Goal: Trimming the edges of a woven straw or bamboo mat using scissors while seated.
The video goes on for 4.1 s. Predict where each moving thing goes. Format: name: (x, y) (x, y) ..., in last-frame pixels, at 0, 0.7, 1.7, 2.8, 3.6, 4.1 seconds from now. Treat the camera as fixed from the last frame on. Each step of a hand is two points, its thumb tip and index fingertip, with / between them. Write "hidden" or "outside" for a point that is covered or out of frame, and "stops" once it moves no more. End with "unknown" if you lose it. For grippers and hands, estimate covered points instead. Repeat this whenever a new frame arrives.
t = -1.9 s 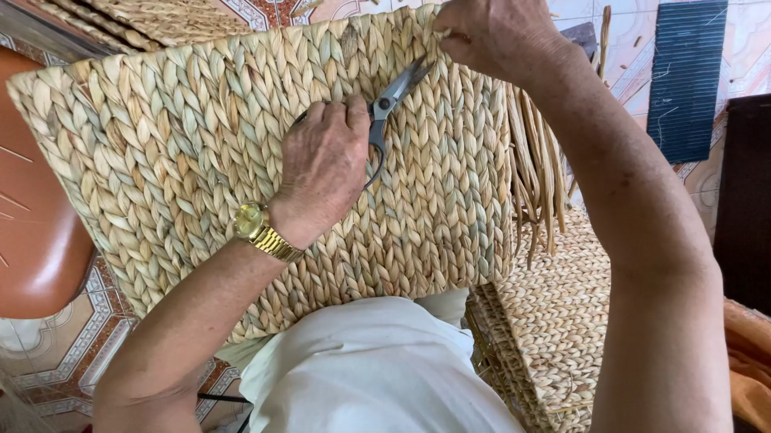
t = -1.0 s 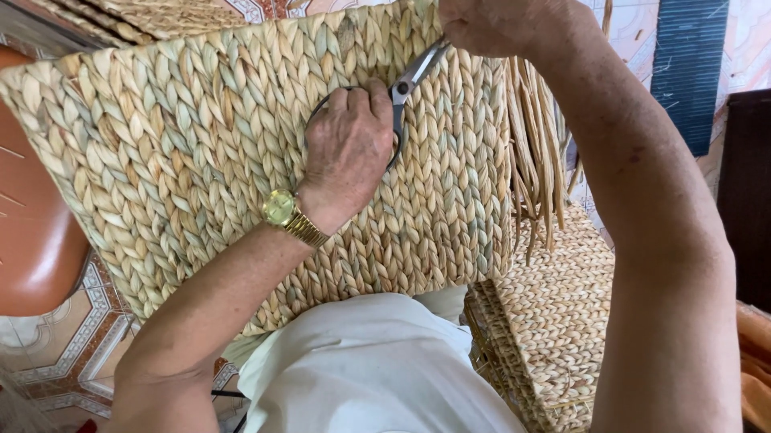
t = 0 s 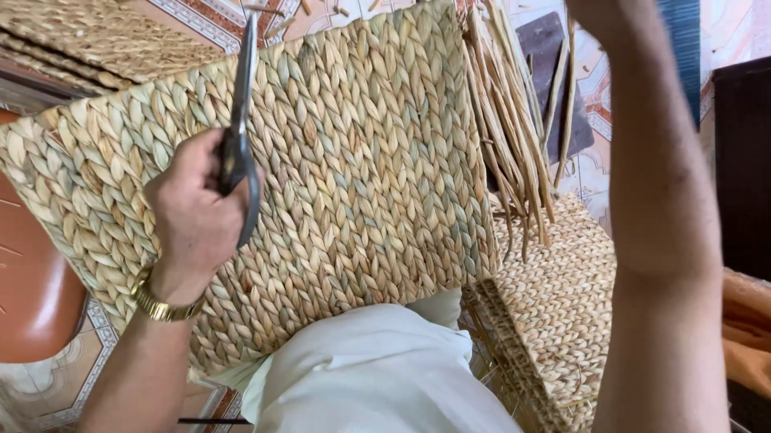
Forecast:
scissors with dark grey handles: (237, 135) (157, 216) (175, 207) (194, 195) stops
woven straw mat with greenish strands: (283, 186) (281, 187) (289, 181) (284, 167) (294, 166) (285, 187)
left hand: (256, 156)/(236, 138) (178, 231)/(151, 217) (192, 215)/(168, 207) (412, 163)/(375, 95) (430, 158)/(387, 91) (469, 121)/(421, 45)

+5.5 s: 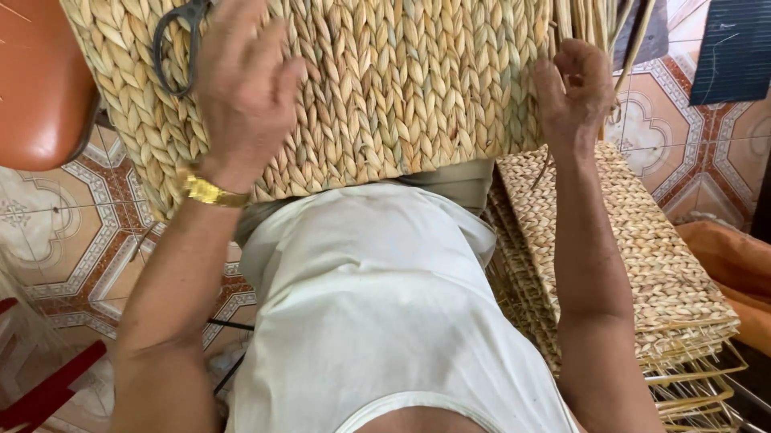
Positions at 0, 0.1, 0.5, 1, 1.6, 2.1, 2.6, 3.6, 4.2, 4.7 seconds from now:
scissors with dark grey handles: (187, 18) (221, 15) (214, 14) (226, 54) (385, 94) (402, 84) (2, 88) (49, 88) (63, 71) outside
left hand: (300, 62)/(282, 30) (222, 47)/(206, 29) (219, 47)/(189, 35) (236, 81)/(235, 39) (344, 113)/(348, 75) (374, 96)/(372, 79) (97, 86)/(37, 68) (109, 138)/(63, 89) (110, 99)/(81, 75) (8, 101)/outside
right hand: (542, 63)/(554, 49) (536, 50)/(535, 50) (467, 32)/(465, 40) (463, 31)/(465, 41) (463, 40)/(464, 39) (464, 37)/(464, 38) outside (158, 6)/(173, 6) unknown

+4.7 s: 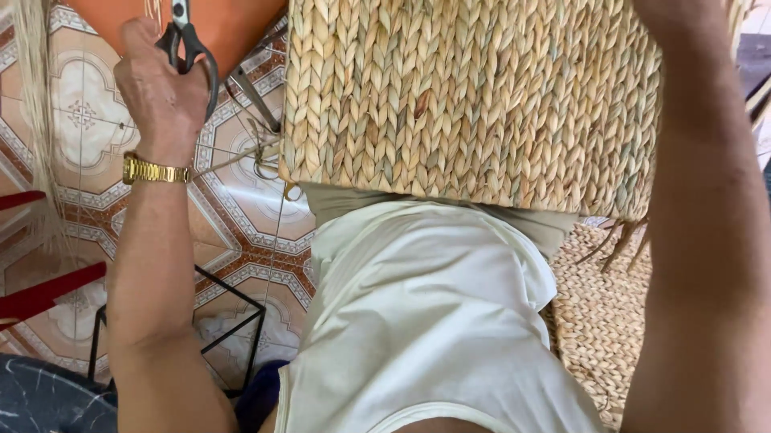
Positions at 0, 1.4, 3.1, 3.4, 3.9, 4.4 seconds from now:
scissors with dark grey handles: (181, 18) (165, 89) stops
woven straw mat with greenish strands: (476, 84) (575, 84) outside outside outside outside
left hand: (201, 53)/(173, 31) (314, 16)/(335, 14) unknown
right hand: (726, 4)/(727, 5) outside outside outside (467, 22)/(468, 12) outside

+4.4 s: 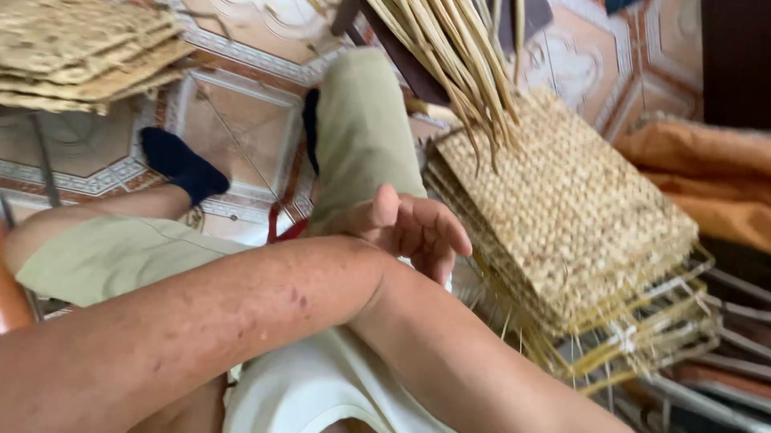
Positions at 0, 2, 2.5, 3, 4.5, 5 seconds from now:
woven straw mat with exposed wire edge: (560, 204) (623, 166) (531, 129) (360, 59) (126, 127) (126, 127)
left hand: (396, 190)/(463, 243) (318, 133)/(322, 135) (280, 82)/(284, 77) (108, 204)/(148, 189) outside (26, 295)/outside
right hand: outside (748, 174)/(759, 174) unknown

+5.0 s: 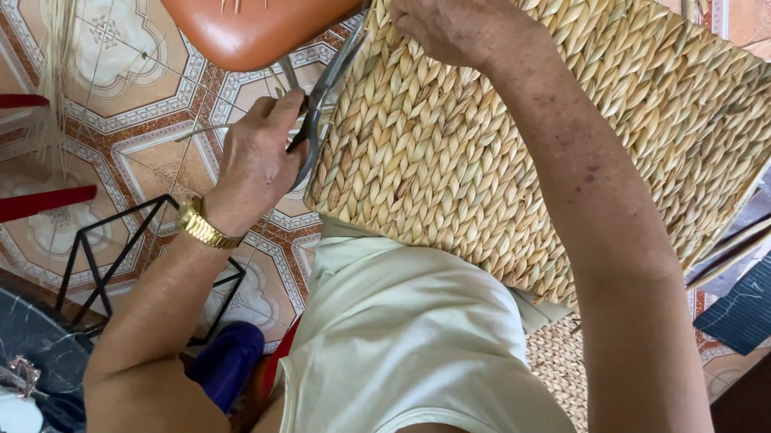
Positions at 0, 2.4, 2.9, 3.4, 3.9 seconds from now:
scissors with dark grey handles: (314, 102) (305, 74) (344, 144) (348, 132) (339, 104)
left hand: (308, 139)/(304, 98) (300, 97)/(290, 72) (321, 167)/(322, 123) (319, 141)/(318, 121) (320, 119)/(314, 101)
right hand: (409, 21)/(418, 25) (471, 44)/(474, 33) (419, 103)/(432, 111) (439, 83)/(450, 90) unknown

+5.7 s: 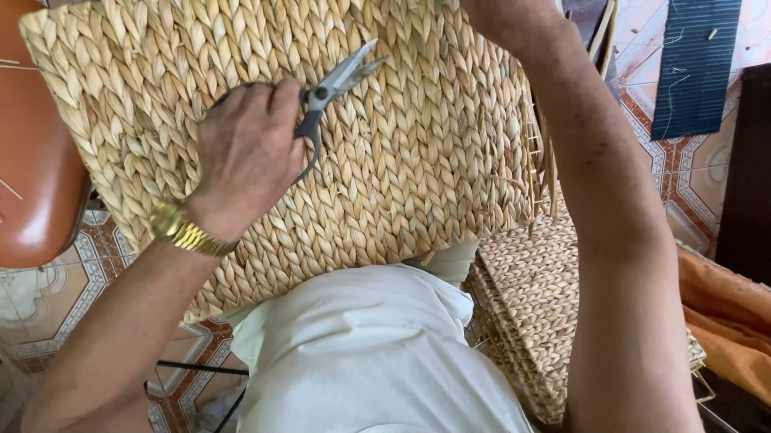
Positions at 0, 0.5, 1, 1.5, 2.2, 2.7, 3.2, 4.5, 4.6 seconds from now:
scissors with dark grey handles: (318, 96) (423, 10) (378, 58) (442, 155) (466, 145) (482, 171) (497, 172) (417, 121) (409, 115)
left hand: (301, 123)/(287, 93) (384, 11)/outside (368, 64)/(357, 64) (414, 156)/(420, 138) (443, 155)/(435, 145) (450, 170)/(460, 152) (470, 173)/(463, 173) unknown

